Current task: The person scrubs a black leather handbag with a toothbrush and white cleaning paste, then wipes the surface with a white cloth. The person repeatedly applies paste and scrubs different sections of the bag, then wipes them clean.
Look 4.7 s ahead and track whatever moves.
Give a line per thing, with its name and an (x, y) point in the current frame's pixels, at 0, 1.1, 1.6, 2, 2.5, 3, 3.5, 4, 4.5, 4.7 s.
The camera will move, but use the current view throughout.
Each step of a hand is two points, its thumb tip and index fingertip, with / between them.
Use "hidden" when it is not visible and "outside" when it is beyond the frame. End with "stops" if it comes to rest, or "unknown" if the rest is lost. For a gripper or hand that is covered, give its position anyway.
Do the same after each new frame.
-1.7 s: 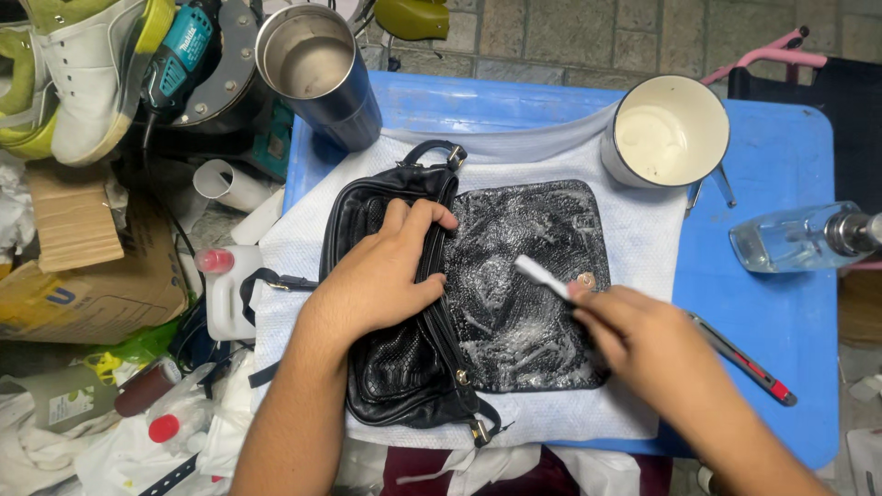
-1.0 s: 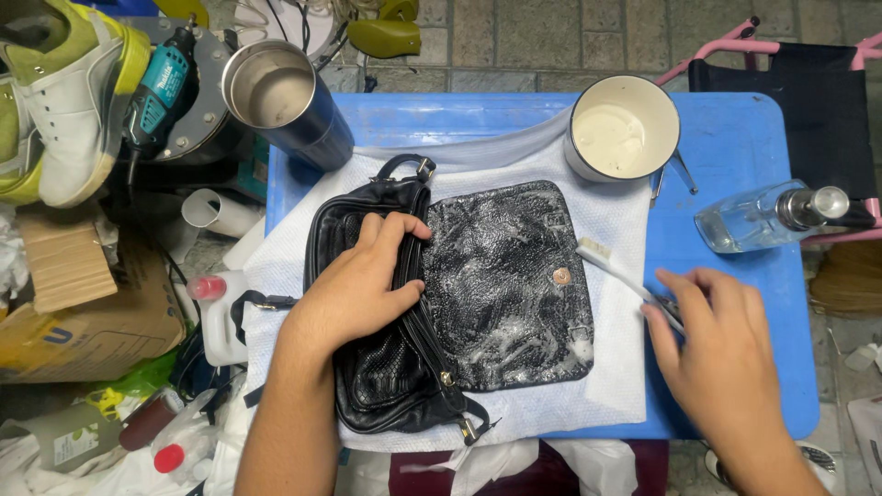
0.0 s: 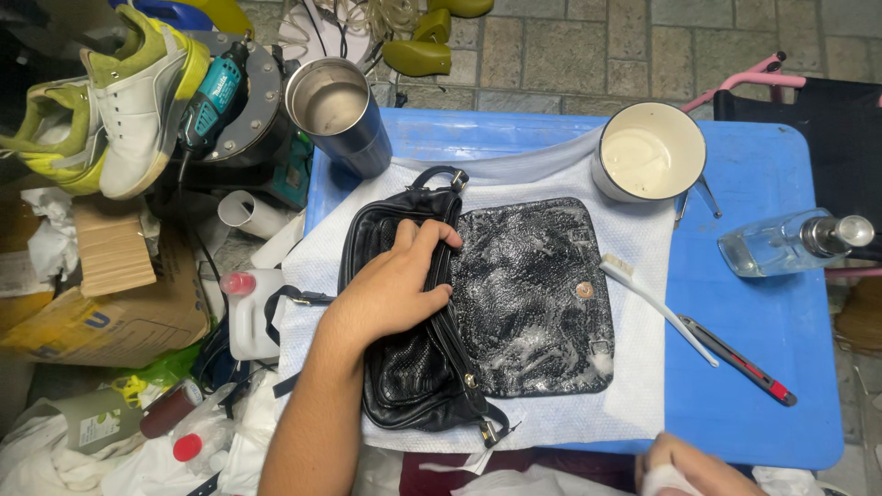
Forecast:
small white wiping cloth: (664, 481) (512, 225) (538, 248) (520, 260) (526, 269) (519, 280) (511, 290) (512, 310) (529, 355) (532, 364)
right hand: outside (519, 253)/(524, 218) (485, 246)/(479, 210) (465, 250)/(478, 205) (466, 269)/(467, 220) (483, 309)/(456, 259) (474, 286)/(466, 242) (475, 319)/(464, 287) (500, 402)/(475, 362) (505, 423)/(486, 391)

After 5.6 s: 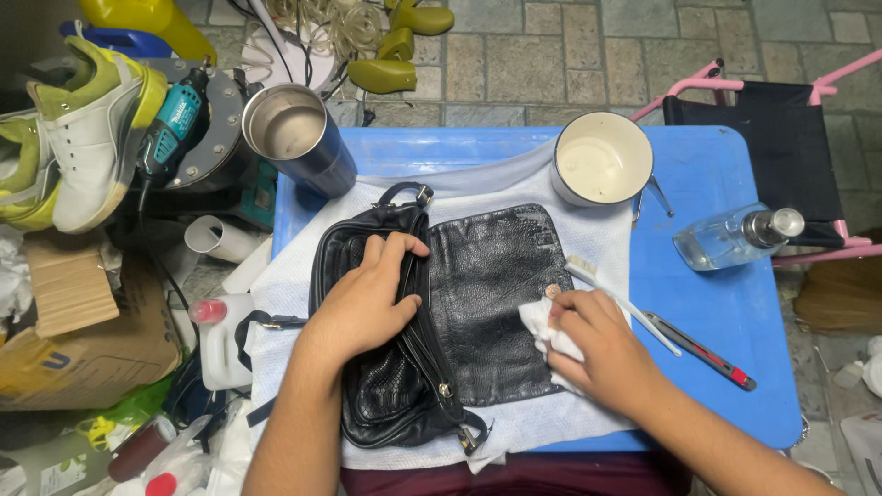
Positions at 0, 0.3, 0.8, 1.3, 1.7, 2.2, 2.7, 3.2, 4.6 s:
small white wiping cloth: (551, 333) (550, 307) (496, 278) (453, 236) (501, 223) (532, 240) (535, 336) (526, 258) (567, 347)
left hand: (414, 302)/(417, 251) (416, 303)/(417, 249) (412, 304)/(416, 250) (415, 307)/(414, 252) (414, 304)/(417, 251) (415, 303)/(416, 251) (415, 306)/(417, 251) (415, 307)/(417, 253) (572, 416)/(573, 348)
right hand: (549, 356)/(556, 326) (549, 294)/(531, 267) (512, 324)/(495, 283) (468, 290)/(452, 253) (489, 251)/(486, 212) (523, 250)/(536, 216) (527, 359)/(539, 349) (514, 289)/(527, 283) (615, 408)/(589, 336)

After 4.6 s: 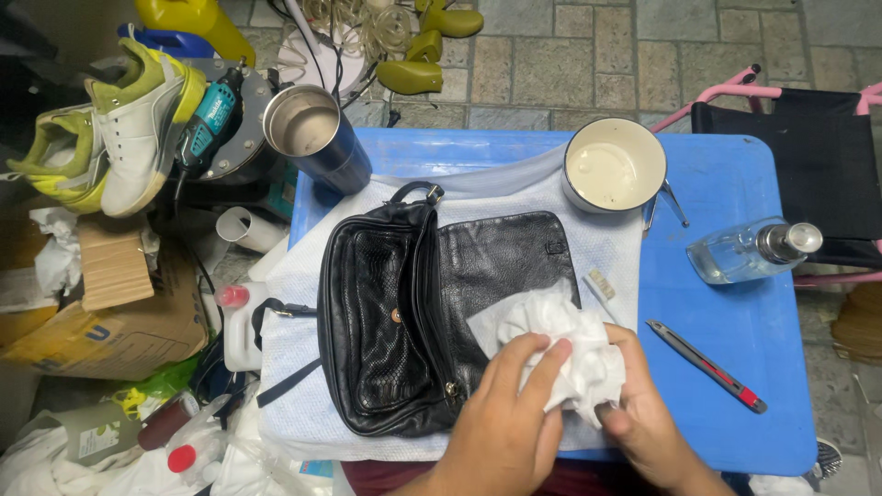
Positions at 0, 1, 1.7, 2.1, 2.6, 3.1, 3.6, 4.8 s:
small white wiping cloth: (558, 344) (505, 306) (550, 307) (563, 359) (471, 301) (490, 267) (533, 236) (562, 458)
left hand: (558, 414)/(562, 345) (430, 311)/(425, 247) (435, 305)/(430, 246) (420, 301)/(427, 245) (423, 303)/(429, 251) (425, 305)/(430, 252) (425, 302)/(428, 250) (442, 306)/(434, 258)
right hand: (603, 408)/(584, 335) (518, 377)/(471, 342) (567, 379)/(538, 330) (577, 431)/(541, 387) (457, 389)/(445, 353) (486, 317)/(472, 288) (531, 252)/(530, 225) (585, 455)/(577, 455)

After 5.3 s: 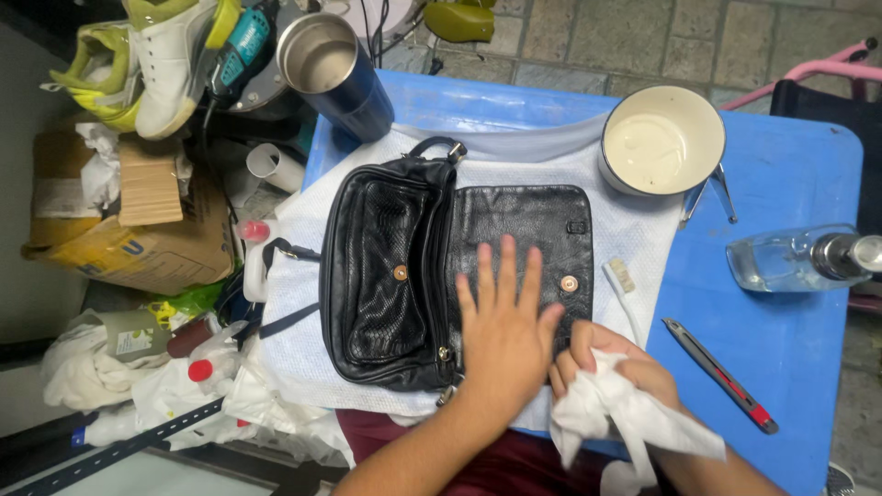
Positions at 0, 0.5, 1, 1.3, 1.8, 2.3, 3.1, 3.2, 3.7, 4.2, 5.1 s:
black leather handbag: (448, 278) (450, 273) (430, 266) (424, 278) (432, 272) stops
small white wiping cloth: (613, 413) (607, 400) (550, 368) (387, 250) (402, 234) (403, 242) (400, 244) (401, 243) (400, 242) (401, 244) (397, 238)
left hand: (559, 310)/(528, 249) (557, 319)/(548, 239) (524, 384)/(537, 313) (354, 222)/(369, 206) (390, 214)/(399, 192) (404, 222)/(402, 193) (398, 220)/(401, 198) stops
right hand: (610, 380)/(591, 369) (591, 359)/(578, 348) (552, 338)/(540, 299) (487, 314)/(532, 236) (447, 297)/(481, 224) (450, 292)/(486, 220) (489, 241)/(545, 175) (474, 240)/(530, 177) (490, 259)/(548, 193) (481, 266)/(520, 206) (452, 330)/(467, 257)

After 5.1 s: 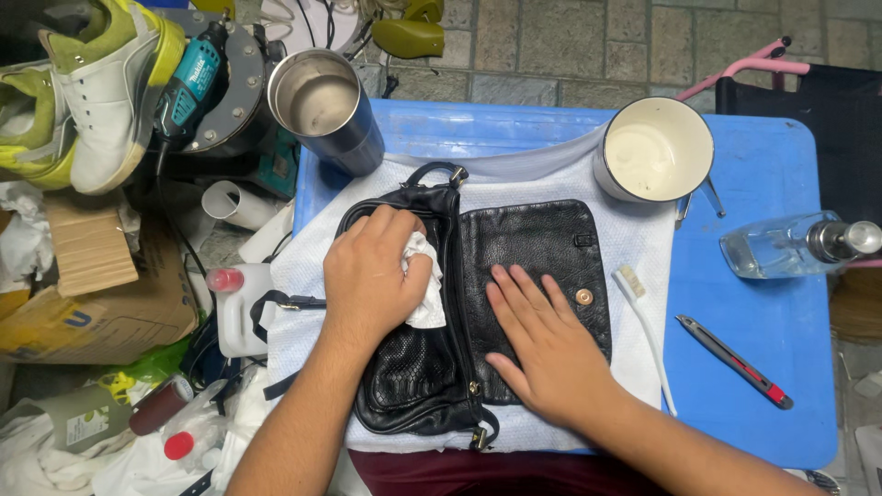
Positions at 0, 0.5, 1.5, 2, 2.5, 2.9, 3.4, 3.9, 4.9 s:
black leather handbag: (466, 306) (462, 309) (475, 306) (475, 306) (475, 306) (475, 306) (478, 305) (489, 305) (375, 338)
white toothbrush: (652, 338) (652, 338) (652, 338) (652, 338) (652, 338) (657, 325) (636, 310) (647, 303) (588, 299)
small white wiping cloth: (423, 280) (422, 281) (496, 367) (536, 417) (566, 453) stops
left hand: (420, 255)/(416, 235) (419, 255)/(415, 235) (530, 458)/(533, 439) unknown
right hand: (488, 361)/(493, 286) (478, 343)/(501, 263) (598, 465)/(600, 385) (681, 372)/(687, 357) (667, 350)/(688, 336) (657, 332)/(671, 326) (602, 323)/(630, 294) (611, 322)/(622, 301) (602, 244)/(550, 275)

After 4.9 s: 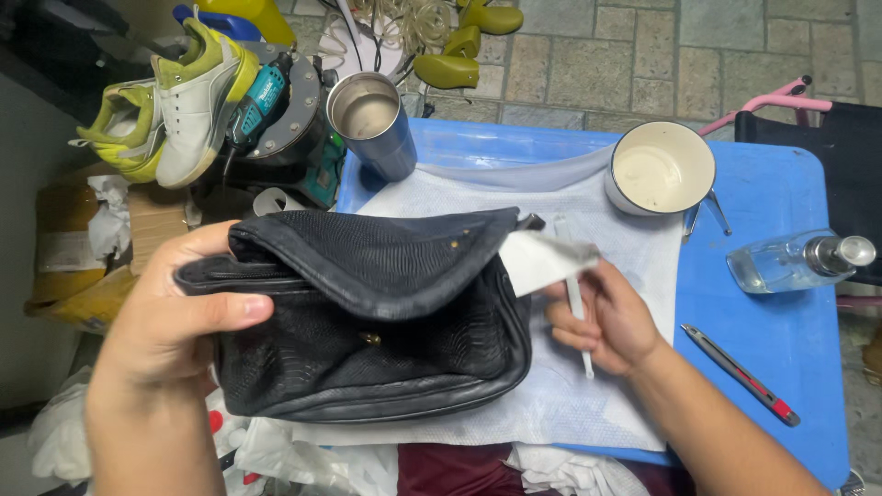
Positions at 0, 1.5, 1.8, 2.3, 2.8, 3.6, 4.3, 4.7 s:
black leather handbag: (372, 314) (493, 315) (486, 308) (510, 299) (505, 296) (492, 303) stops
white toothbrush: (576, 303) (636, 277) (633, 267) (653, 249) (651, 247) (629, 270) stops
left hand: (255, 307)/(287, 253) (359, 281)/(359, 252) (327, 250)/(335, 226) (303, 304)/(312, 263) (228, 254)/(221, 243) (422, 237)/(397, 213) (452, 199)/(452, 191) (461, 203)/(461, 192)
right hand: (592, 253)/(542, 280) (602, 291)/(600, 262) (598, 279)/(602, 248) (618, 266)/(627, 233) (614, 265)/(627, 231) (597, 281)/(613, 257) stops

